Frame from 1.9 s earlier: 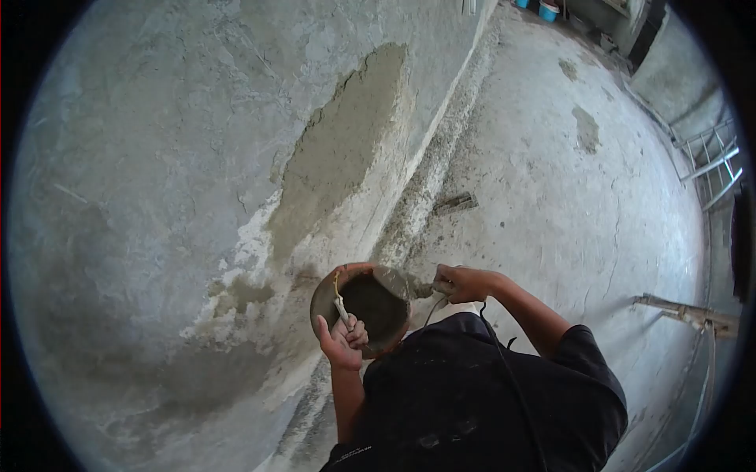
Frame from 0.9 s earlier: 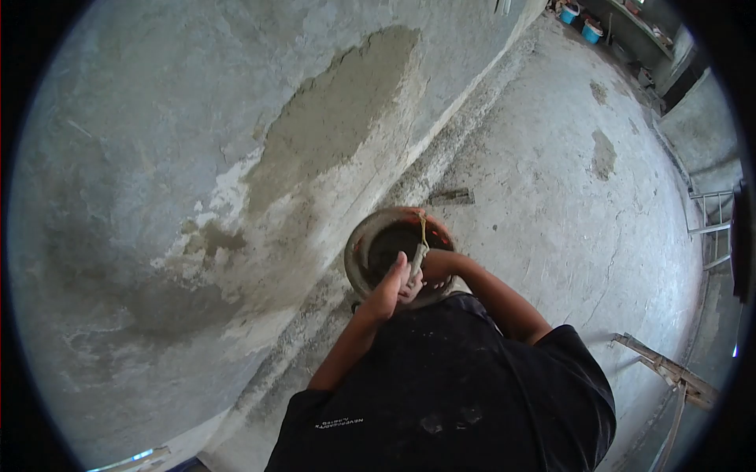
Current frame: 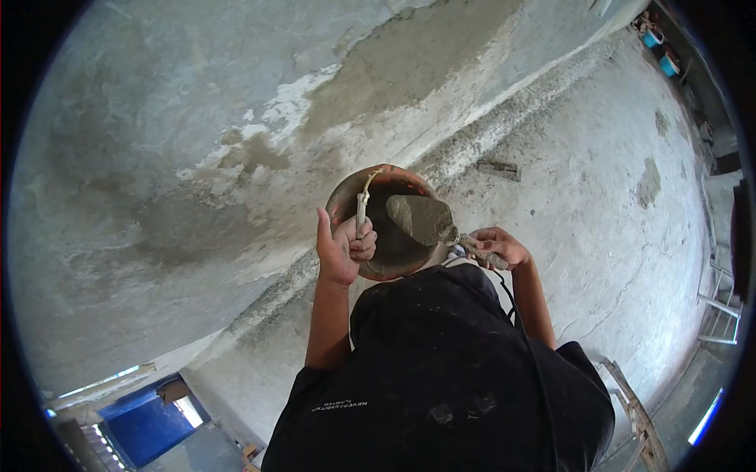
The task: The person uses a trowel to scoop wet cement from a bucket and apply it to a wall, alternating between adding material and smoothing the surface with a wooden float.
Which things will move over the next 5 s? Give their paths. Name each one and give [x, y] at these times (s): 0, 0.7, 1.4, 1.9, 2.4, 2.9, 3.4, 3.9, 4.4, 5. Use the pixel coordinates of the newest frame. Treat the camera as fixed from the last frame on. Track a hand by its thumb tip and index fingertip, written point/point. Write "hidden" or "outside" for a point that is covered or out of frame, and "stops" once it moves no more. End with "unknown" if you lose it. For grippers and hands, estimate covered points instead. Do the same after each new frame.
orange cement bucket: [383, 222] [293, 226] [281, 218] [293, 210] [320, 210] [324, 223] [323, 231] [317, 232] [325, 225] [325, 223]
pointed trowel: [439, 229] [354, 237] [349, 236] [352, 233] [377, 174] [370, 157] [380, 132] [338, 129] [359, 115] [376, 124]
left hand: [312, 210]/[358, 237] [248, 198]/[284, 230] [244, 180]/[275, 216] [246, 175]/[276, 210] [262, 182]/[289, 211] [255, 206]/[294, 219] [250, 221]/[275, 244] [254, 218]/[279, 241] stops
right hand: [481, 246]/[468, 247] [383, 260]/[386, 260] [371, 276]/[369, 272] [373, 275]/[369, 272] [388, 218]/[386, 206] [378, 197]/[378, 194] [373, 162]/[379, 161] [327, 166]/[344, 160] [352, 153]/[367, 150] [370, 159]/[377, 153]

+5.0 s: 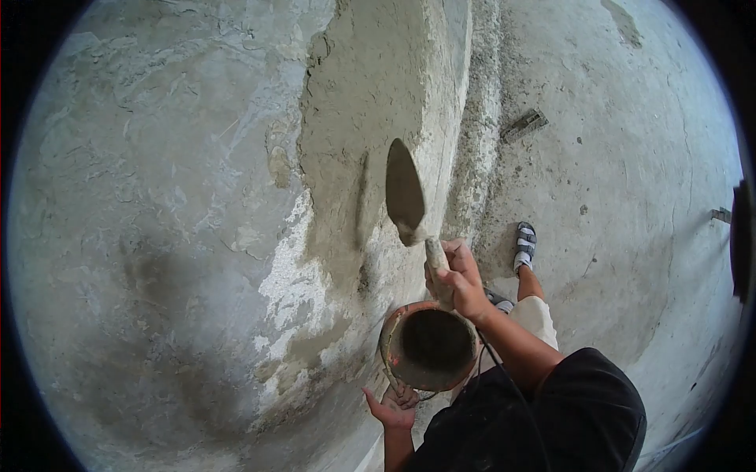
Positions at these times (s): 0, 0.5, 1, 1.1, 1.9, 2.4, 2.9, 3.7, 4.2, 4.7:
orange cement bucket: [430, 346] [431, 355] [433, 342] [434, 343] [436, 336] [451, 320] [491, 214] [504, 197] [500, 268] [500, 298]
pointed trowel: [410, 218] [343, 267] [379, 221] [393, 236] [377, 184] [481, 286] [517, 230] [533, 203] [530, 280] [530, 301]
rectangular wooden float: [523, 125] [523, 125] [523, 125] [523, 125] [523, 125] [523, 125] [523, 125] [539, 129] [419, 110] [418, 175]
left hand: [360, 389]/[399, 391] [361, 386]/[402, 387] [364, 380]/[403, 385] [364, 378]/[404, 383] [371, 376]/[412, 378] [418, 329]/[438, 346] [464, 251]/[472, 261] [499, 226]/[511, 242] [505, 291]/[515, 301] [505, 319]/[516, 325]
right hand: [439, 270]/[439, 252] [377, 319]/[384, 290] [396, 268]/[408, 244] [408, 284]/[418, 261] [393, 249]/[407, 226] [501, 308]/[508, 292] [539, 156]/[542, 158] [547, 135]/[548, 129] [431, 105]/[448, 83] [424, 180]/[427, 168]

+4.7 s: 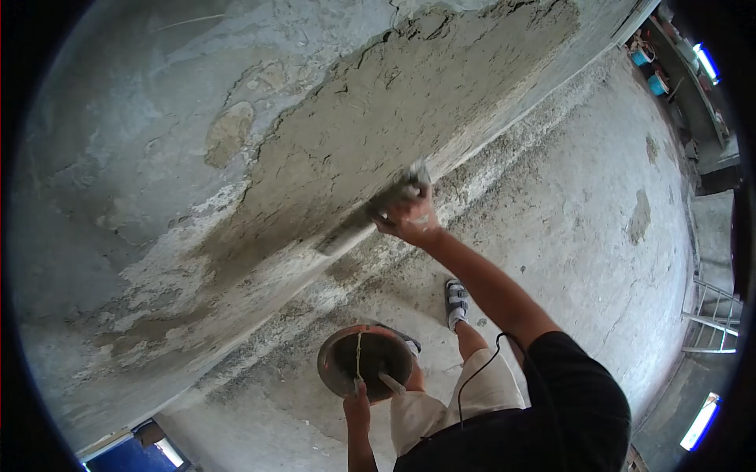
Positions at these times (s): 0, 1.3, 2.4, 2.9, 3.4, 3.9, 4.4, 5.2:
orange cement bucket: [366, 362] [384, 350] [399, 340] [384, 343] [381, 346] [379, 352] [395, 337] [428, 309]
pointed trowel: [391, 382] [408, 369] [420, 356] [410, 359] [404, 363] hidden hidden [449, 330]
rectangular wooden float: [376, 210] [453, 139] [385, 149] [391, 233] [346, 226] [414, 182] [399, 195] [441, 113]
left hand: [360, 385]/[365, 394] [371, 372]/[378, 388] [393, 366]/[398, 381] [373, 373]/[380, 390] [371, 372]/[372, 390] [367, 377]/[372, 394] [382, 362]/[384, 381] [409, 334]/[408, 354]
right hand: [377, 220]/[389, 211] [486, 127]/[502, 130] [398, 158]/[428, 150] [393, 241]/[406, 240] [346, 237]/[360, 231] [427, 183]/[451, 185] [403, 201]/[416, 193] [460, 132]/[472, 129]

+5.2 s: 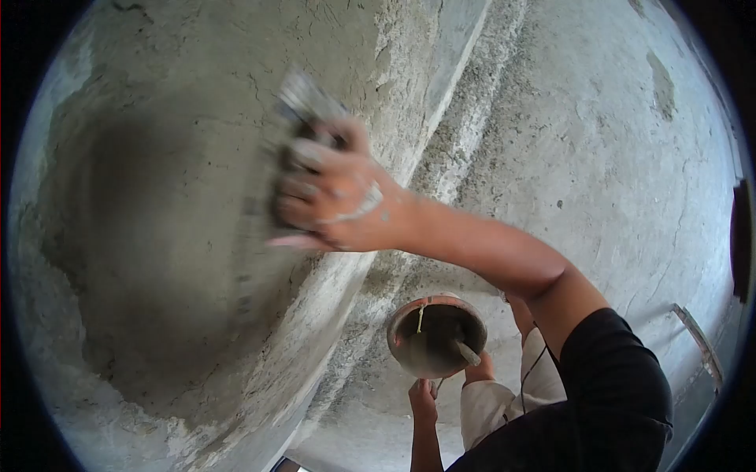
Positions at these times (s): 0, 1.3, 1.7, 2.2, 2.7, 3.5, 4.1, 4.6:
orange cement bucket: [437, 336] [447, 308] [451, 320] [433, 432] outside outside outside outside
pointed trowel: [465, 352] [477, 322] [479, 336] [465, 449] outside hidden hidden hidden
rectangular wooden float: [278, 201] [476, 216] [504, 205] stops
left hand: [421, 371]/[424, 390] [435, 348]/[439, 366] [447, 353]/[454, 369] [431, 446]/[440, 449] outside outside unknown
right hand: [286, 244]/[311, 211] [467, 220]/[480, 209] [501, 214]/[505, 203] [572, 342]/[580, 340] outside outside [580, 454]/[584, 444] outside/[578, 463]

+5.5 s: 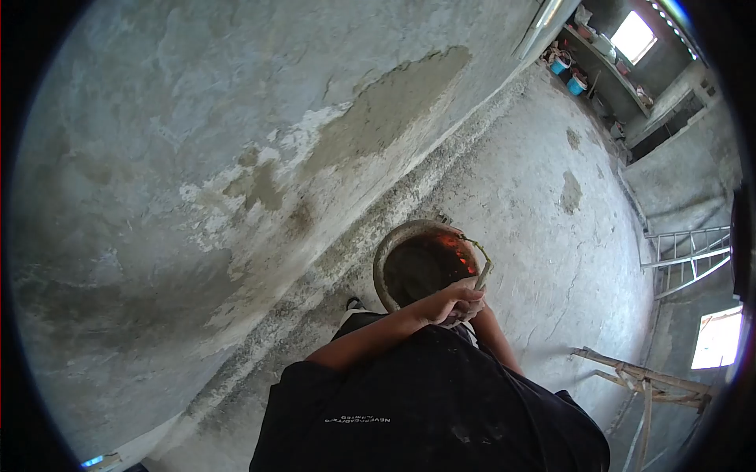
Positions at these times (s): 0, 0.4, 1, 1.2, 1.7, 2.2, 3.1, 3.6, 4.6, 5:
orange cement bucket: [425, 265] [403, 263] [428, 250] [436, 250] [425, 249] [408, 237] [380, 232] [360, 254] [348, 246] [353, 252]
pointed trowel: hidden hidden [412, 275] [415, 276] [408, 278] [452, 264] [422, 204] [403, 162] [392, 144] [406, 163]
left hand: [480, 293]/[479, 295] [449, 301]/[449, 302] [453, 317]/[455, 316] [458, 314]/[458, 314] [454, 306]/[455, 306] [391, 238]/[405, 251] [335, 224]/[346, 239] [322, 246]/[332, 260] [314, 244]/[321, 257] [315, 249]/[323, 262]
right hand: [446, 312]/[447, 308] [433, 302]/[441, 289] [429, 290]/[436, 281] [432, 291]/[438, 285] [454, 298]/[446, 297] [490, 299]/[475, 299] [434, 240]/[430, 236] [400, 194]/[405, 189] [382, 175]/[395, 166] [408, 195]/[405, 188]

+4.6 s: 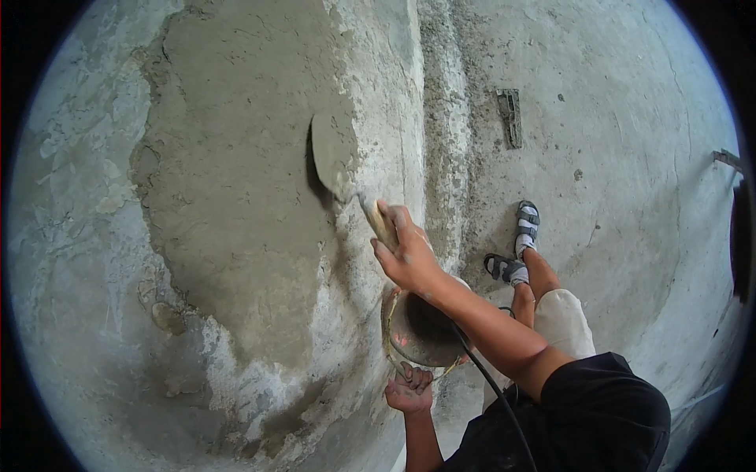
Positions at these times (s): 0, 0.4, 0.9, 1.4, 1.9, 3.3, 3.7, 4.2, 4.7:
orange cement bucket: [428, 328] [439, 327] [437, 329] [435, 331] [442, 334] [436, 334] [445, 333] stops
pointed trowel: [343, 177] [391, 192] [348, 170] [357, 171] [355, 231] [344, 145] [337, 232] [319, 193] [338, 175]
left hand: [387, 379]/[407, 376] [393, 379]/[413, 377] [396, 381]/[415, 378] [395, 380]/[414, 378] [396, 379]/[415, 377] [400, 380]/[418, 379] [402, 376]/[421, 374] [405, 378]/[424, 375] [410, 382]/[427, 379]
right hand: [378, 244]/[383, 204] [443, 262]/[430, 231] [377, 232]/[385, 195] [382, 230]/[394, 199] [396, 305]/[401, 263] [362, 222]/[378, 180] [382, 295]/[386, 259] [359, 265]/[369, 227] [367, 241]/[381, 205]

